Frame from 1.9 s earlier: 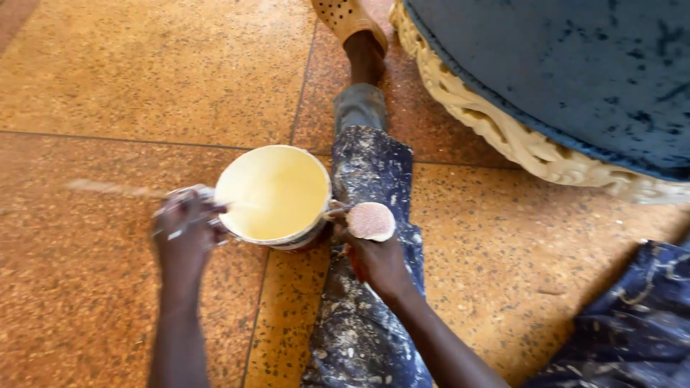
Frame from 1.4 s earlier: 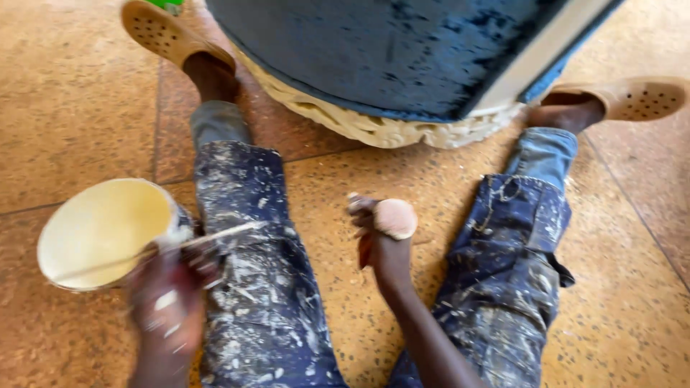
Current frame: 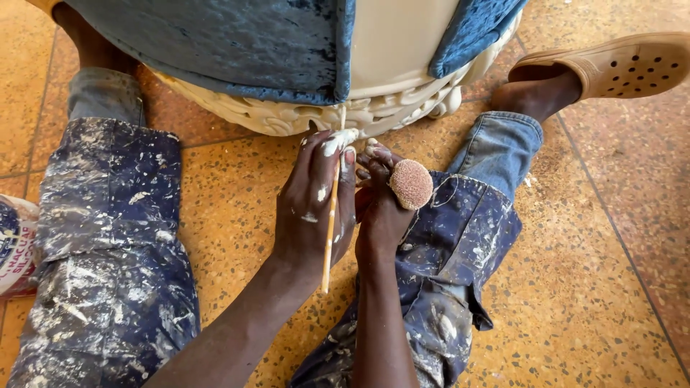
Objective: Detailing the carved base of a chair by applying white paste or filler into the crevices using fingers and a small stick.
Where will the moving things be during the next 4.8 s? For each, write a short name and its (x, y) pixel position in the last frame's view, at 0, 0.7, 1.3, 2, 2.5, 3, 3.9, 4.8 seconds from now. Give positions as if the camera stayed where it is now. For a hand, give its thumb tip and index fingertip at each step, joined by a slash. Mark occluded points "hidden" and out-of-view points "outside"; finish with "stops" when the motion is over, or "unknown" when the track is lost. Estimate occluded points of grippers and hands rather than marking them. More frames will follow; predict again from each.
thin wooden stick: (334, 198) (349, 198) (344, 209) (313, 220) outside outside (104, 180) (268, 176)
round pink sponge tool with red end: (411, 184) (412, 185) (416, 188) (406, 192) (169, 208) (32, 240) (275, 200) (364, 197)
left hand: (349, 154)/(348, 135) (350, 159)/(352, 133) (336, 178)/(341, 142) (330, 187)/(330, 164) outside outside (110, 173)/(147, 175) (260, 136)/(250, 110)
right hand: (373, 165)/(379, 150) (371, 166)/(378, 152) (375, 169)/(380, 155) (367, 173)/(372, 164) (121, 222)/(125, 216) outside (228, 189)/(237, 176) (336, 186)/(335, 183)

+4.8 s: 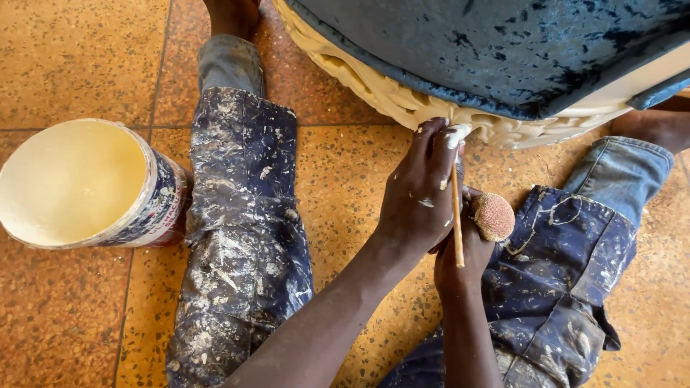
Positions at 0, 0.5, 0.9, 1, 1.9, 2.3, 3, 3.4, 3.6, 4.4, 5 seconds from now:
thin wooden stick: (455, 190) (448, 193) (446, 194) (449, 196) (486, 194) (461, 192) (454, 200) (444, 204) (437, 202) outside outside
round pink sponge tool with red end: (493, 217) (504, 206) (505, 206) (504, 205) (510, 213) (515, 215) (512, 215) (517, 216) (518, 219) (348, 238) (210, 244)
left hand: (453, 151)/(457, 127) (446, 159)/(450, 131) (457, 163)/(459, 141) (458, 162)/(461, 142) (471, 166)/(476, 139) (461, 167)/(464, 143) (462, 168)/(468, 148) (450, 170)/(455, 154) (450, 171)/(453, 153) (31, 169)/(49, 183) (3, 195)/(25, 191)
right hand: (467, 202)/(458, 197) (462, 189)/(465, 174) (459, 189)/(465, 172) (459, 191)/(466, 174) (475, 195)/(467, 188) (462, 198)/(465, 179) (470, 200)/(478, 185) (478, 197)/(480, 192) (479, 201)/(480, 194) (306, 236)/(299, 229) (172, 258)/(166, 241)

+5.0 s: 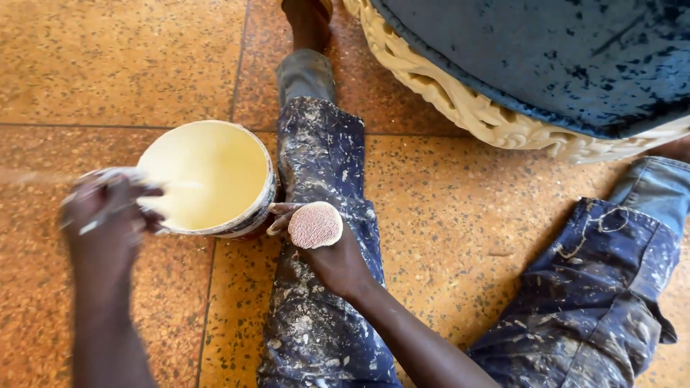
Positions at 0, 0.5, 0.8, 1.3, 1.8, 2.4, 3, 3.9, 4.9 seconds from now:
thin wooden stick: (92, 179) (191, 215) (410, 128) (473, 116) (441, 122) (435, 125) (503, 166) (510, 167) (515, 164)
round pink sponge tool with red end: (316, 225) (456, 196) (556, 200) (548, 200) (556, 201) (549, 201) (550, 208) (578, 189) (564, 190)
left hand: (123, 181)/(137, 179) (199, 219)/(210, 200) (438, 120)/(443, 117) (498, 109)/(499, 101) (479, 110)/(478, 107) (473, 112)/(480, 116) (488, 146)/(506, 121) (488, 147)/(506, 117) (497, 151)/(506, 126)
right hand: (285, 237)/(277, 222) (410, 192)/(408, 188) (502, 179)/(501, 178) (509, 183)/(503, 185) (515, 181)/(508, 185) (508, 185)/(504, 185) (515, 195)/(512, 186) (544, 171)/(536, 164) (530, 177)/(523, 170)

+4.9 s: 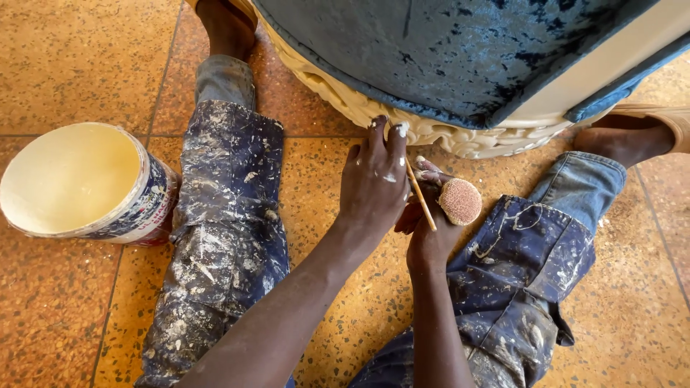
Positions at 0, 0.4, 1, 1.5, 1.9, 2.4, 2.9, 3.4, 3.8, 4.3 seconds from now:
thin wooden stick: (411, 175) (391, 181) (348, 174) (340, 166) (344, 158) (127, 162) (63, 175) outside outside (330, 167)
round pink sponge tool with red end: (460, 202) (461, 208) (453, 217) (443, 220) (449, 212) (396, 210) (201, 205) (184, 221) (251, 212) (420, 203)
left hand: (393, 161)/(400, 136) (383, 161)/(393, 135) (365, 152)/(372, 137) (357, 145)/(375, 135) (362, 144)/(380, 136) (182, 152)/(197, 151) (81, 175)/(95, 183) (27, 176)/(47, 179) outside (349, 150)/(352, 134)
right hand: (427, 187)/(423, 180) (430, 191)/(428, 183) (422, 199)/(419, 194) (409, 204)/(411, 197) (414, 195)/(414, 190) (358, 194)/(356, 188) (166, 215)/(160, 205) (142, 234)/(140, 228) (216, 217)/(216, 198) (382, 184)/(378, 182)

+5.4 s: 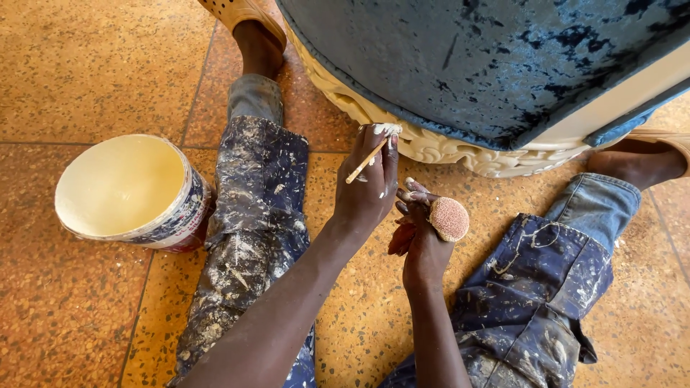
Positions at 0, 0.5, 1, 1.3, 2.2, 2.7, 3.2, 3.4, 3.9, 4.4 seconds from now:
thin wooden stick: (372, 155) (378, 160) (370, 168) (357, 160) (245, 173) (162, 164) outside outside (326, 145) (366, 163)
round pink sponge tool with red end: (448, 219) (444, 220) (444, 218) (436, 220) (394, 211) (247, 219) (263, 225) (302, 216) (437, 214) (443, 217)
left hand: (396, 141)/(397, 128) (394, 144)/(396, 130) (387, 149)/(390, 136) (372, 145)/(375, 132) (271, 152)/(280, 155) (173, 172)/(176, 183) outside outside (338, 133)/(354, 131) (380, 142)/(378, 125)
right hand: (414, 204)/(411, 196) (412, 203)/(409, 195) (409, 202)/(406, 194) (402, 205)/(399, 199) (359, 201)/(358, 200) (208, 222)/(213, 214) (226, 227)/(227, 222) (269, 217)/(264, 212) (399, 199)/(399, 190) (408, 209)/(408, 202)

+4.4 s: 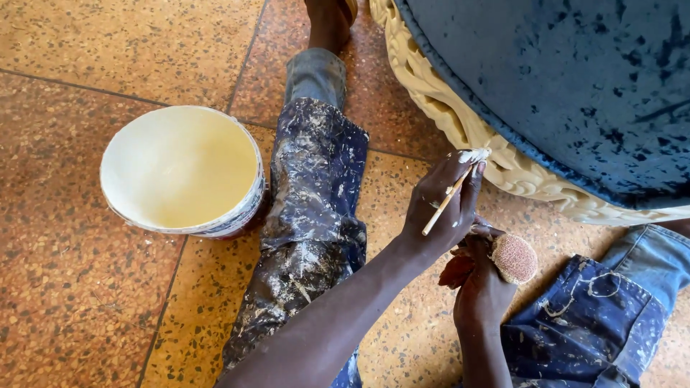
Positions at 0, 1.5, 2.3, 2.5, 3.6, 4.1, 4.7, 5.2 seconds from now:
thin wooden stick: (455, 190) (448, 146) (444, 190) (428, 160) (430, 156) (314, 158) (205, 131) outside
round pink sponge tool with red end: (514, 259) (507, 235) (501, 242) (504, 244) (497, 242) (487, 252) (318, 260) (300, 256)
left hand: (478, 170)/(482, 152) (473, 139)/(478, 123) (470, 163)/(472, 154) (461, 149)/(468, 149) (457, 141)/(464, 139) (352, 163)/(360, 165) (212, 154)/(211, 164) outside
right hand: (475, 240)/(474, 232) (469, 213)/(463, 223) (466, 219)/(462, 222) (466, 223)/(465, 225) (459, 219)/(455, 228) (440, 231)/(443, 224) (274, 255)/(269, 248) (262, 253)/(255, 247)

